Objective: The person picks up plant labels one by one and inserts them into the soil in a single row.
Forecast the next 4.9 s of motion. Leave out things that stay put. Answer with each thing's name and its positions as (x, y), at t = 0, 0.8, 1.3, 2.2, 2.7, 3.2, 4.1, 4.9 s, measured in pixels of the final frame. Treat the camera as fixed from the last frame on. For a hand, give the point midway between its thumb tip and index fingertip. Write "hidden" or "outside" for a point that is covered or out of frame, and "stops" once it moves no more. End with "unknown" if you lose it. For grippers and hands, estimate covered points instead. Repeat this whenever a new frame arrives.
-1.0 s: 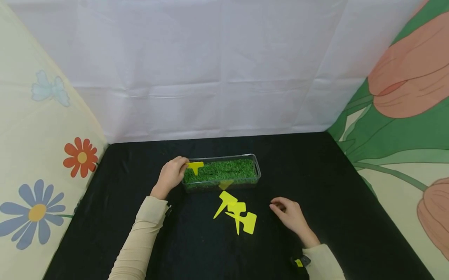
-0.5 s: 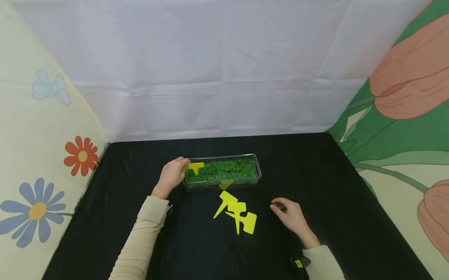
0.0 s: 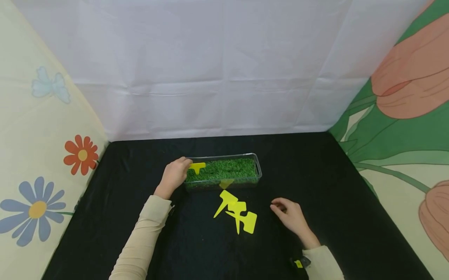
left hand: (200, 165) (202, 165) (201, 166) (194, 169) (181, 180) (177, 186) stops
right hand: (281, 206) (281, 206) (281, 206) (281, 206) (278, 205) (273, 205) (266, 216) (264, 219)

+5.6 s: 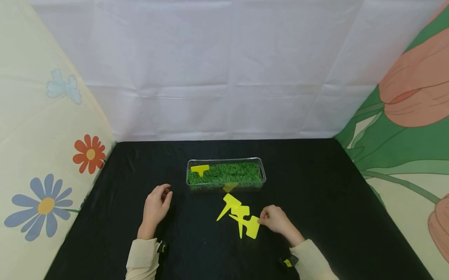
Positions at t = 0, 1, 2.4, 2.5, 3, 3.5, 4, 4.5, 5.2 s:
yellow T-shaped plant label: (250, 226) (257, 218) (252, 202) (252, 202) (250, 202) stops
left hand: (180, 190) (181, 191) (208, 192) (210, 191) (224, 192) (236, 198) stops
right hand: (269, 222) (273, 214) (271, 201) (270, 201) unknown

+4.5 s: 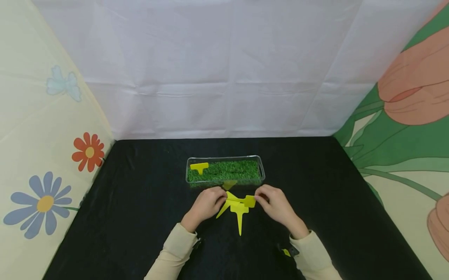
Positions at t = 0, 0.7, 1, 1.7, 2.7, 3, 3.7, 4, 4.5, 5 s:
left hand: (237, 199) (236, 198) (235, 197) (235, 196) (230, 195) (227, 195) (242, 190) (255, 189) (259, 191) (257, 193)

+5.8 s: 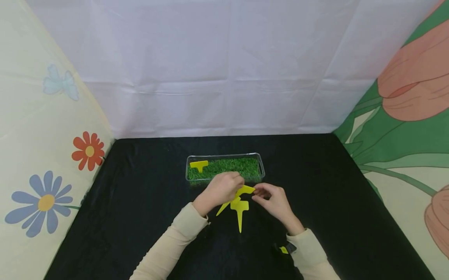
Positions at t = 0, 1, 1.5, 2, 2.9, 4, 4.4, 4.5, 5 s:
yellow T-shaped plant label: (244, 191) (229, 164) (221, 159) (219, 159) (218, 163) stops
left hand: (251, 186) (233, 161) (226, 156) (224, 156) (225, 160) stops
right hand: (262, 194) (270, 203) (273, 204) (275, 204) unknown

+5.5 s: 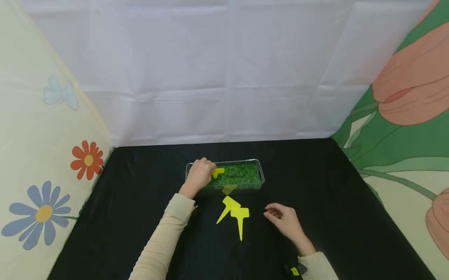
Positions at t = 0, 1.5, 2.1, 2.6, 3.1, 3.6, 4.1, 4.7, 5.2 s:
left hand: (224, 170) (207, 173) (185, 188) (177, 195) stops
right hand: (275, 213) (275, 213) (274, 211) (270, 210) (261, 209) (257, 212) stops

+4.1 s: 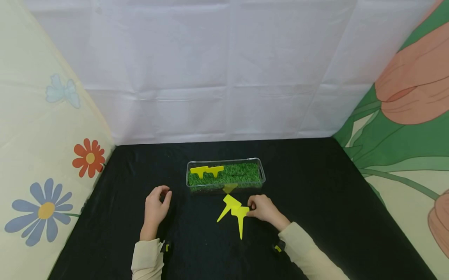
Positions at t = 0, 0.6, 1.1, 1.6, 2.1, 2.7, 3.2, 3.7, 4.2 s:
yellow T-shaped plant label: (241, 215) (241, 215) (242, 215) (244, 217) (248, 216) (248, 213) (250, 208) (249, 202) (248, 199)
left hand: (179, 191) (179, 192) (178, 192) (178, 193) (178, 192) (179, 192) (182, 192) (194, 192) (217, 191)
right hand: (256, 212) (256, 212) (259, 213) (265, 213) (272, 213) (269, 209) (269, 204) (268, 200) (266, 197)

